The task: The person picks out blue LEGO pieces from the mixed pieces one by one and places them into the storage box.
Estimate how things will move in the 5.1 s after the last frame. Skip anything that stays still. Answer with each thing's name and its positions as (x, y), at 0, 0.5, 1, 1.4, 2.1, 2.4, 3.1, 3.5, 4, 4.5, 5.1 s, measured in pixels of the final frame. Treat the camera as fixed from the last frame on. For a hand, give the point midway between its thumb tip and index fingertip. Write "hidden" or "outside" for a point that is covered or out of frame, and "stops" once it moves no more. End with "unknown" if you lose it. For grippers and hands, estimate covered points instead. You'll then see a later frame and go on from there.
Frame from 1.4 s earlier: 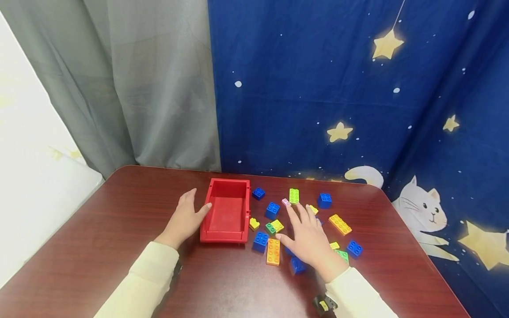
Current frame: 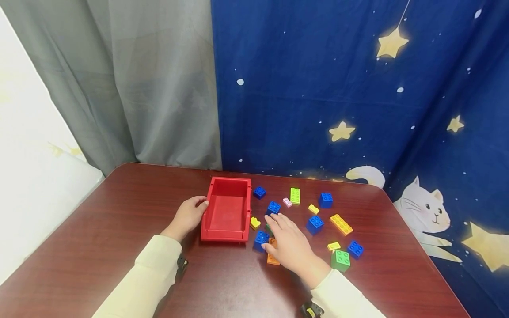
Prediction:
blue square LEGO brick: (261, 241) (261, 241) (259, 240) (258, 240) (254, 240) (249, 238) (232, 224) (225, 217) (221, 216) (217, 220) (214, 221)
right hand: (260, 232) (254, 236) (253, 238) (250, 240) (245, 240) (240, 237) (224, 223) (217, 218) (213, 217) (207, 220) (206, 222)

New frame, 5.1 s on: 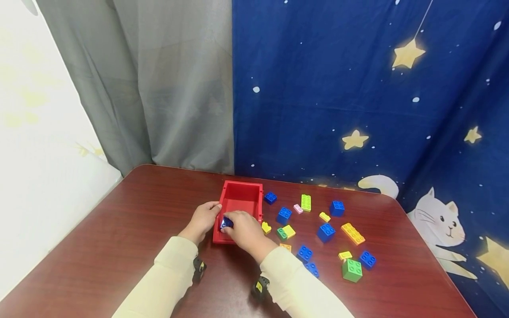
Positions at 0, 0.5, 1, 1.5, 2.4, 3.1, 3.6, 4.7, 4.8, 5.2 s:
right hand: (218, 224) (218, 225) (216, 226) (215, 227) (215, 230) (215, 231) (217, 223) (227, 213) (230, 213) (243, 216)

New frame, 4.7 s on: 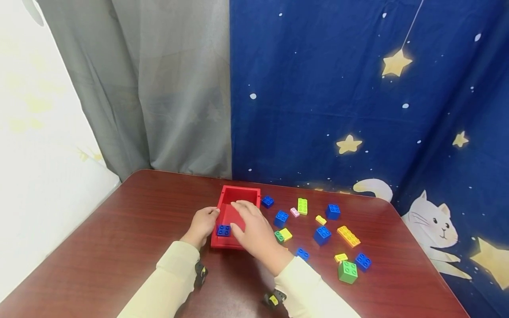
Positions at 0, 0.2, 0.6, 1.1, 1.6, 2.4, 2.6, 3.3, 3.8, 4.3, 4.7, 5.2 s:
right hand: (225, 216) (228, 215) (240, 219) (257, 226) (271, 233) (287, 253) (291, 259) (297, 273) (298, 274) stops

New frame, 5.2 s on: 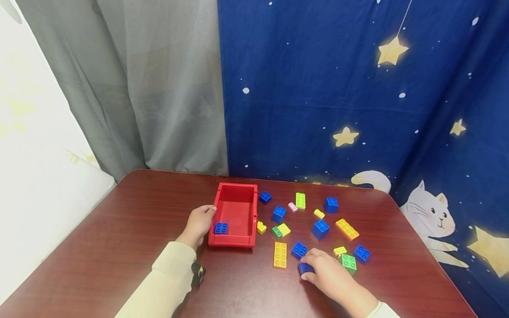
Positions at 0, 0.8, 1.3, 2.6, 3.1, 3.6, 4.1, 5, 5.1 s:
blue square LEGO brick: (306, 269) (301, 263) (294, 253) (251, 222) (236, 213) (226, 214) stops
right hand: (297, 273) (290, 266) (284, 256) (242, 224) (226, 215) (216, 215) (213, 216) stops

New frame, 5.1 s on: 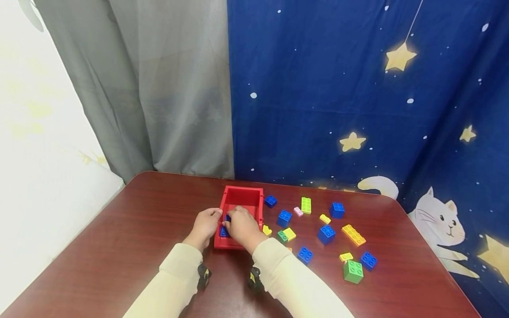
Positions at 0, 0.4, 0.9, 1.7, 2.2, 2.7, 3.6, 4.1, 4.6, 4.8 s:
right hand: (220, 222) (220, 223) (220, 225) (218, 224) (219, 224) (230, 224) (272, 238) (289, 248) (295, 254) (295, 254)

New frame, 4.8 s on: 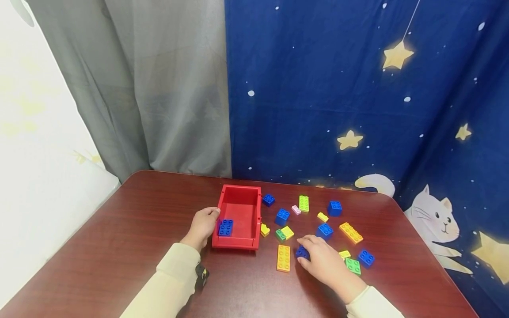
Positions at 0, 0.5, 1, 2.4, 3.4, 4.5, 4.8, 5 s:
blue square LEGO brick: (302, 254) (302, 253) (302, 253) (303, 255) (302, 253) (281, 224) (269, 219) (261, 215)
right hand: (293, 253) (294, 254) (295, 255) (297, 257) (296, 255) (275, 225) (263, 220) (256, 216)

